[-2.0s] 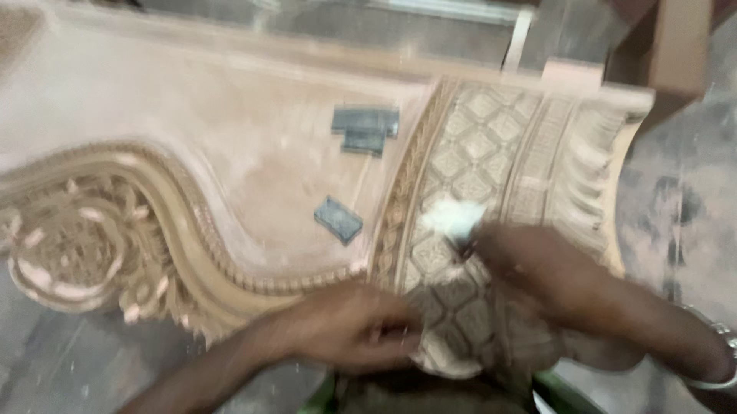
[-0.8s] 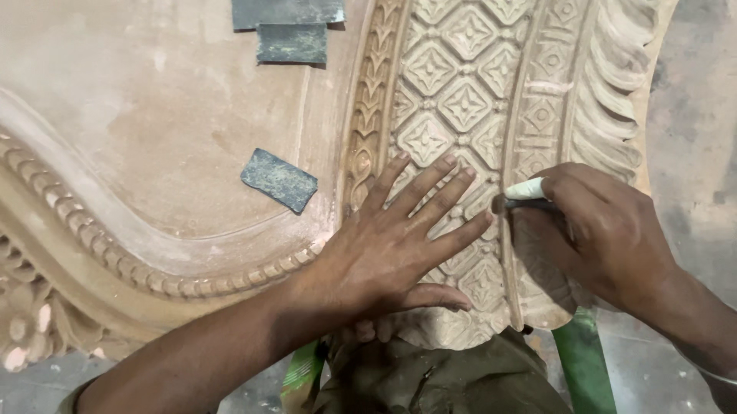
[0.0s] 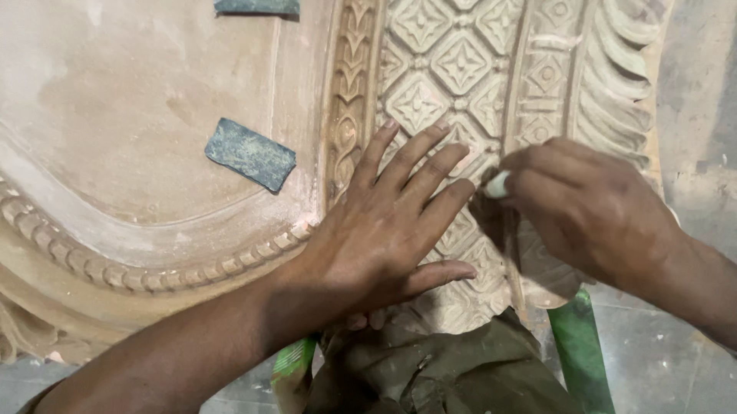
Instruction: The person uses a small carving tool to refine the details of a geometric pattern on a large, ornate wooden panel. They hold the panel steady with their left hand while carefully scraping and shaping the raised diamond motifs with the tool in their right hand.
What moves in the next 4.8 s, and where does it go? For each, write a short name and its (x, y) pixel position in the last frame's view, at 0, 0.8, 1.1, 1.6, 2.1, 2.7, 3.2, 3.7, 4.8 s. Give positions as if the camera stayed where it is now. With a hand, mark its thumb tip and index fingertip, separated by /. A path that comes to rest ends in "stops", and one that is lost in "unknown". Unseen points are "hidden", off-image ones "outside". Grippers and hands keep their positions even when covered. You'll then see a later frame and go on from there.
small folded gray sandpaper: hidden hidden hidden (507, 232) hidden hidden (499, 225) (491, 226) (503, 188)
left hand: (470, 275)/(462, 179) (465, 286)/(453, 175) (460, 280)/(461, 172) (462, 279)/(455, 154) (457, 276)/(444, 151) (450, 288)/(439, 138) (451, 270)/(449, 160) (452, 271)/(451, 160) (459, 272)/(454, 158)
right hand: (519, 195)/(520, 189) (568, 216)/(512, 190) (552, 246)/(514, 228) (489, 244)/(525, 242) (488, 226)/(512, 220) (499, 207)/(480, 206) (501, 227)/(514, 216) (499, 227)/(500, 214) (509, 201)/(532, 191)

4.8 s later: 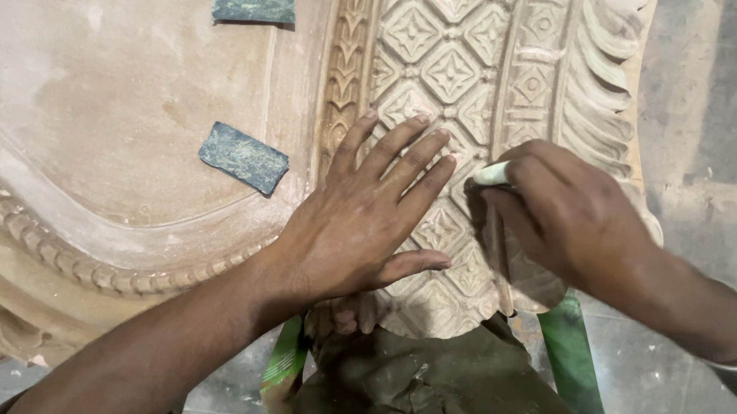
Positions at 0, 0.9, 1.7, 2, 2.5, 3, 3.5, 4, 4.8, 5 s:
small folded gray sandpaper: (489, 187) (520, 170) (440, 135) (305, 101) stops
long dark gray sandpaper strip: hidden hidden outside outside outside (515, 219) (460, 219) hidden hidden hidden
left hand: (447, 268)/(442, 158) (504, 243)/(509, 147) (396, 196)/(390, 129) (293, 214)/(262, 152) (309, 159)/(213, 58) (489, 217)/(489, 188) (415, 170)/(433, 133) (413, 169)/(424, 136) (412, 172)/(421, 144) (412, 172)/(420, 140)
right hand: (495, 200)/(516, 191) (538, 193)/(532, 172) (466, 169)/(486, 142) (337, 67)/(346, 23) outside (512, 222)/(499, 183) (495, 216)/(487, 198) (504, 215)/(479, 208) (483, 248)/(471, 226) (476, 234)/(468, 224)

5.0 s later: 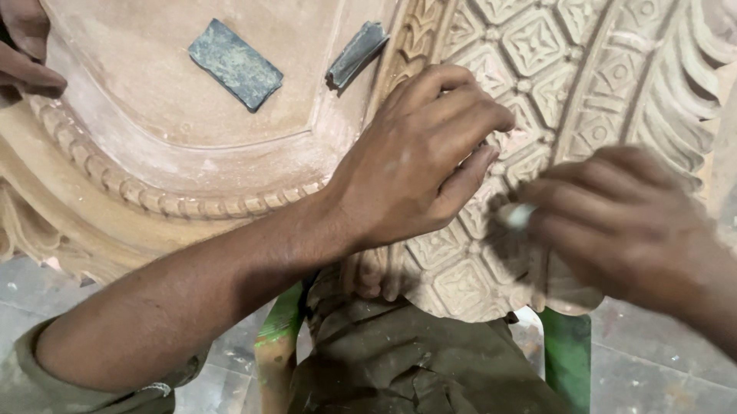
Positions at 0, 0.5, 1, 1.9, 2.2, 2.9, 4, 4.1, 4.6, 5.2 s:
long dark gray sandpaper strip: hidden (526, 229) hidden hidden hidden hidden (476, 239) (544, 186) (616, 180) (588, 209)
left hand: (485, 152)/(502, 119) (483, 146)/(497, 114) (482, 144)/(497, 118) (474, 140)/(488, 116) (478, 135)/(488, 109) (476, 135)/(488, 113) (479, 132)/(487, 111) (474, 138)/(487, 105) (497, 248)/(521, 103) (518, 214)/(544, 90)
right hand: (527, 231)/(523, 219) (545, 251)/(534, 235) (535, 247)/(513, 227) (514, 229)/(502, 194) (529, 218)/(508, 196) (528, 209)/(504, 195) (499, 206)/(479, 190) (549, 195)/(539, 173) (613, 206)/(617, 167) (580, 246)/(598, 204)

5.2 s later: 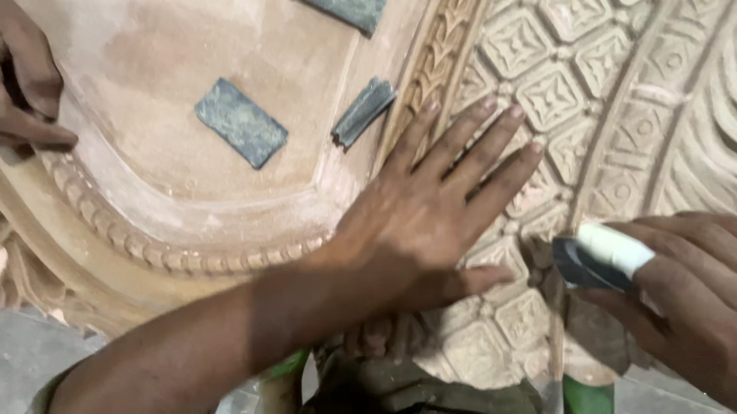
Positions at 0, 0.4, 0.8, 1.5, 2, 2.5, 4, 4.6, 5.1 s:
long dark gray sandpaper strip: (591, 268) (490, 299) hidden hidden hidden hidden hidden (494, 346) (496, 336)
left hand: (515, 269)/(541, 142) (464, 172)/(505, 150) (481, 182)/(497, 150) (482, 178)/(494, 158) (482, 175)/(489, 150) (481, 173)/(485, 156) (478, 184)/(484, 165) (473, 178)/(477, 162) (476, 180)/(475, 164)
right hand: (588, 299)/(606, 258) (518, 324)/(512, 285) (499, 313)/(491, 296) (460, 293)/(441, 284) (479, 306)/(466, 283) (489, 323)/(472, 309) (529, 369)/(521, 344) (514, 372)/(508, 342) (509, 348)/(489, 324)

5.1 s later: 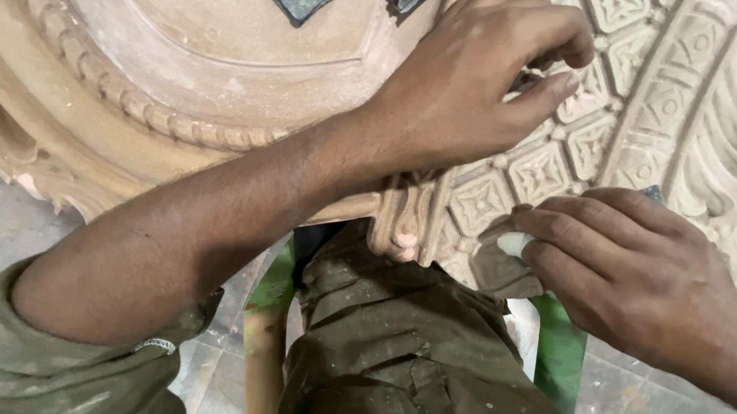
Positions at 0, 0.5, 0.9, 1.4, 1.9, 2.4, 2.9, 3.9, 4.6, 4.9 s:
long dark gray sandpaper strip: (538, 255) (545, 244) (512, 258) hidden hidden hidden hidden hidden hidden (584, 242)
left hand: (565, 79)/(566, 62) (560, 78)/(568, 57) (561, 68)/(562, 54) (559, 77)/(563, 58) (550, 72)/(555, 53) (562, 70)/(568, 44) (562, 75)/(570, 51) (545, 220)/(585, 154) (544, 195)/(575, 144) (533, 200)/(578, 155)
right hand: (542, 270)/(529, 244) (533, 270)/(521, 231) (527, 294)/(538, 254) (532, 295)/(514, 270) (528, 292)/(508, 261) (561, 295)/(544, 273) (568, 305)/(544, 279) (599, 290)/(582, 260) (609, 312)/(585, 287) (577, 256)/(609, 242)

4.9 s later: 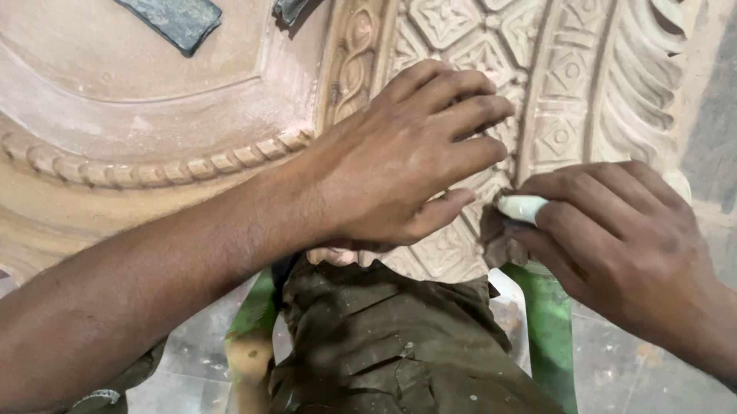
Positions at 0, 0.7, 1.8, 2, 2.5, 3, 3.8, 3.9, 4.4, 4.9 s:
long dark gray sandpaper strip: (521, 223) hidden (536, 226) (491, 224) (518, 192) (535, 205) (509, 133) (487, 126) hidden hidden
left hand: (463, 191)/(496, 142) (455, 115)/(477, 92) (447, 110)/(468, 88) (450, 109)/(469, 88) (440, 99)/(464, 77) (423, 84)/(462, 43) (436, 167)/(430, 6) (438, 166)/(432, 3) (433, 161)/(429, 0) (434, 161)/outside
right hand: (516, 238)/(543, 220) (519, 209)/(525, 197) (544, 248)/(536, 238) (526, 245)/(519, 234) (546, 186)/(507, 181) (532, 223)/(517, 214) (512, 162)/(534, 122) (502, 150)/(522, 118) (487, 118)/(479, 111) (495, 126)/(488, 115)

